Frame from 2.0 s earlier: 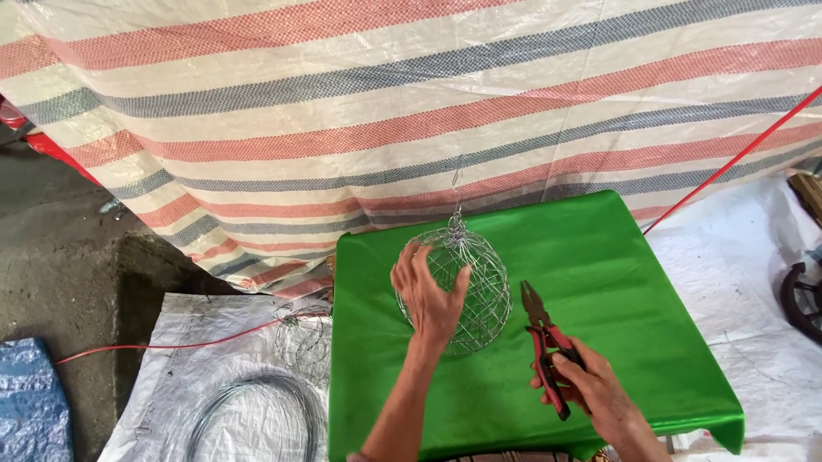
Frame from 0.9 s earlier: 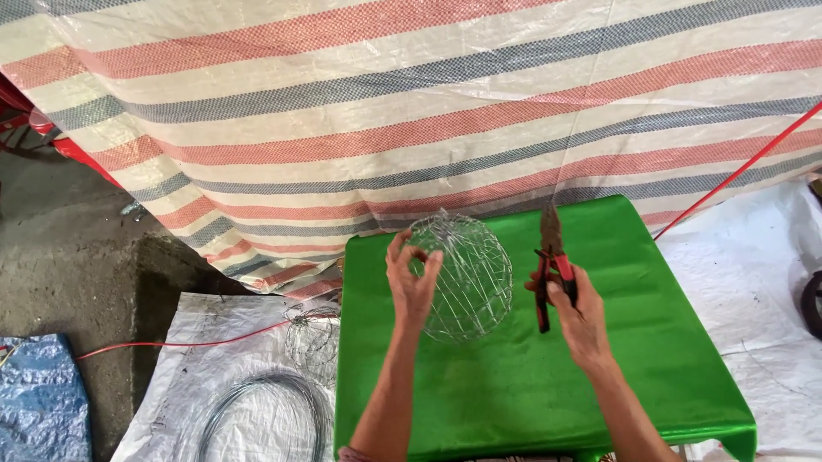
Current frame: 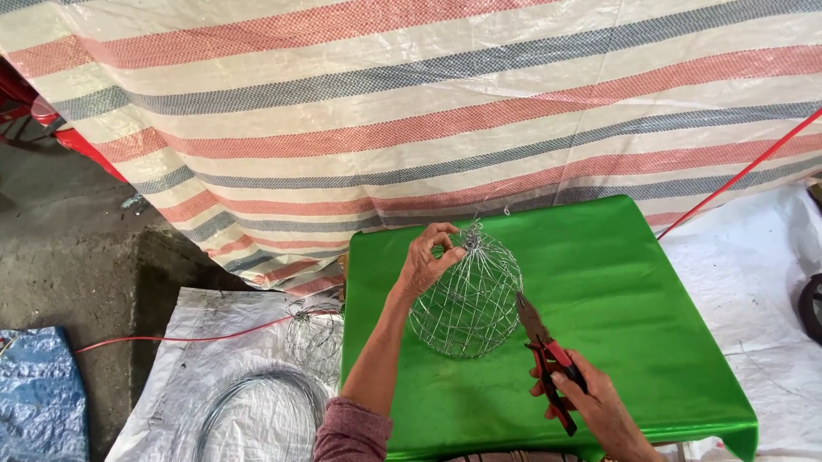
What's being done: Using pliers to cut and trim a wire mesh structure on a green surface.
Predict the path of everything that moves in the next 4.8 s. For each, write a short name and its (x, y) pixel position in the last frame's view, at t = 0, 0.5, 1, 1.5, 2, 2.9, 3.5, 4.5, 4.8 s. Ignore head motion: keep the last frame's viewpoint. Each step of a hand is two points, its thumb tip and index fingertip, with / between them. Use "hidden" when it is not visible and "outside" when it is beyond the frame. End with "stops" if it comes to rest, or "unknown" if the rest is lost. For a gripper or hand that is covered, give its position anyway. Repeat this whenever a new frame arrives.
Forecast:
red and black pliers: (543, 350) (530, 362) (520, 360) (514, 354) (512, 343) (502, 343) (512, 340) (505, 335) (506, 343)
left hand: (460, 250)/(449, 258) (479, 265)/(461, 232) (478, 264)/(462, 244) stops
right hand: (554, 373)/(539, 355) (543, 384)/(526, 359) (535, 388)/(518, 368) (536, 379)/(515, 356) (532, 369)/(511, 347) (515, 371)/(500, 347) (528, 366)/(510, 349) (517, 358)/(506, 353) (517, 369)/(503, 358)

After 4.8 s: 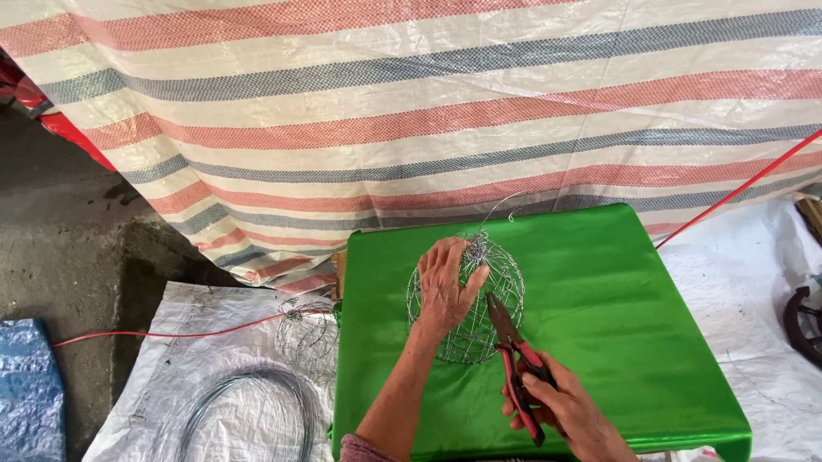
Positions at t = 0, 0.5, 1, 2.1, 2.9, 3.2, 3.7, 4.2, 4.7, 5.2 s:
red and black pliers: (511, 349) (508, 349) (502, 346) (499, 346) (497, 344) (498, 333) (503, 333) (537, 347) (525, 344) (518, 344)
right hand: (523, 376)/(508, 364) (521, 374)/(503, 362) (506, 373)/(495, 359) (510, 376)/(492, 355) (506, 375)/(490, 352) (505, 365)/(489, 344) (514, 363)/(497, 351) (548, 374)/(533, 366) (537, 370)/(522, 356) (529, 371)/(513, 362)

